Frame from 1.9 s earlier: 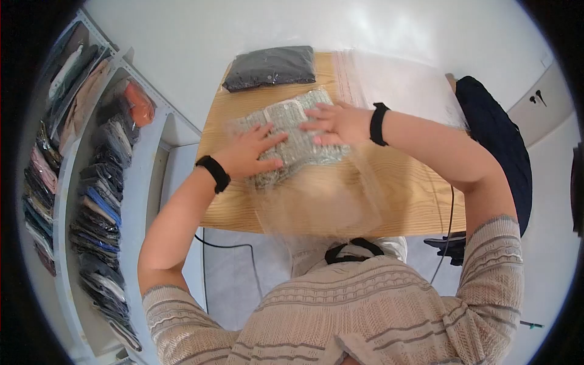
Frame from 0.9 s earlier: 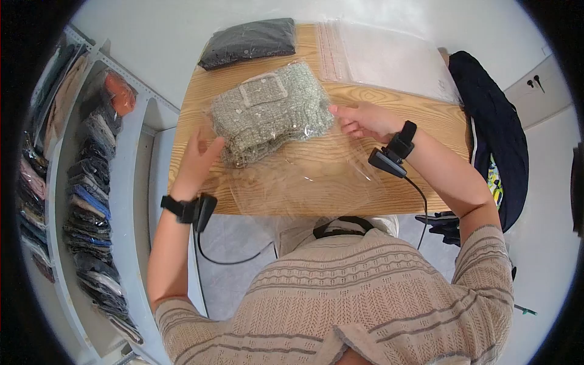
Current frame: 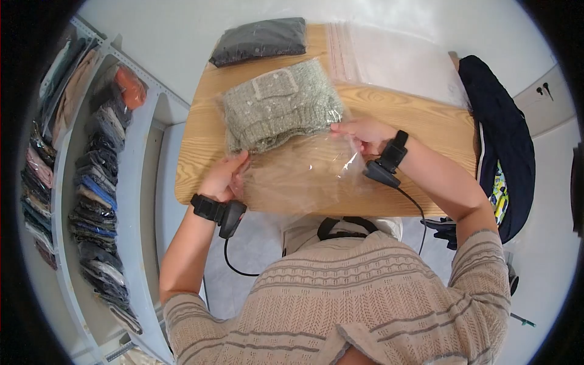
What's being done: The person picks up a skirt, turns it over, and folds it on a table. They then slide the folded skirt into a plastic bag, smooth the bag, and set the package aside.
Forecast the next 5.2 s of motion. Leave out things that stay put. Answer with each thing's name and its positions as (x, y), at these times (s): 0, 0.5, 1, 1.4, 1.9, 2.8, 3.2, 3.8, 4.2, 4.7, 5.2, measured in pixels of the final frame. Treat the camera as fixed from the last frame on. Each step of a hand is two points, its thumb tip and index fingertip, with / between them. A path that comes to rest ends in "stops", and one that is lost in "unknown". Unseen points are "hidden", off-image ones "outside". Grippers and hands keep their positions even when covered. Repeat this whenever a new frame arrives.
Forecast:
green tweed skirt in clear plastic bag: (281, 108) (286, 120) (286, 123) (282, 122) (286, 129) (288, 138) (281, 139) (283, 138) (287, 136) stops
left hand: (244, 151)/(245, 158) (224, 194)/(220, 174) (231, 194)/(240, 172) (235, 194)/(240, 177) (233, 196)/(237, 190) (227, 168)/(232, 185) (220, 170)/(229, 182) (278, 168)/(281, 136) (277, 163)/(282, 135) (276, 160)/(282, 133) (273, 159)/(281, 131)
right hand: (330, 127)/(337, 136) (371, 159)/(366, 159) (384, 162)/(372, 128) (363, 162)/(342, 142) (372, 158)/(361, 155) (383, 123)/(378, 125) (300, 172)/(286, 145) (314, 158)/(295, 141) (313, 155)/(295, 140) (314, 150)/(297, 137) (322, 141)/(305, 132)

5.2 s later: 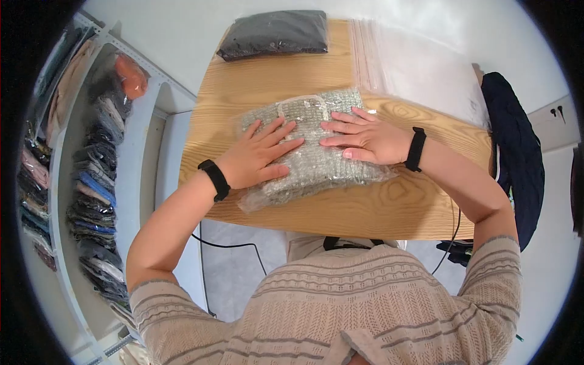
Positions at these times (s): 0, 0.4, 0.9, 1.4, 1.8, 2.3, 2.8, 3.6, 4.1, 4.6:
green tweed skirt in clear plastic bag: (307, 148) (310, 145) (323, 177) (329, 181) (335, 177) (308, 127) (300, 112) (309, 144) (269, 3) (274, 12)
left hand: (289, 174)/(298, 140) (290, 172)/(299, 140) (295, 214)/(312, 178) (262, 234)/(275, 193) (251, 208)/(270, 181) (191, 125)/(208, 113) (231, 145)/(229, 127) (247, 174)/(248, 154) (200, 41)/(201, 31) (223, 25)/(214, 22)

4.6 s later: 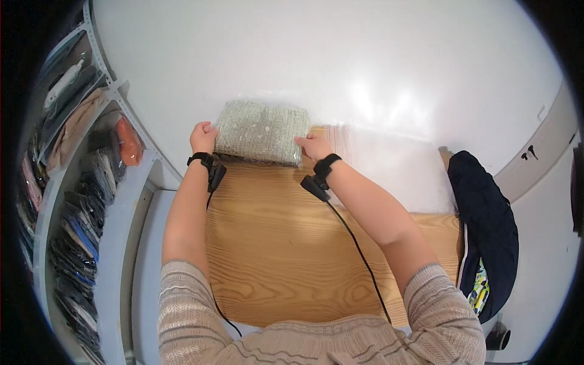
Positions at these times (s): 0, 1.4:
green tweed skirt in clear plastic bag: (262, 132) (294, 144)
left hand: (217, 130)/(209, 124) (299, 238)/(301, 233)
right hand: (292, 137)/(298, 144) (513, 224)/(511, 222)

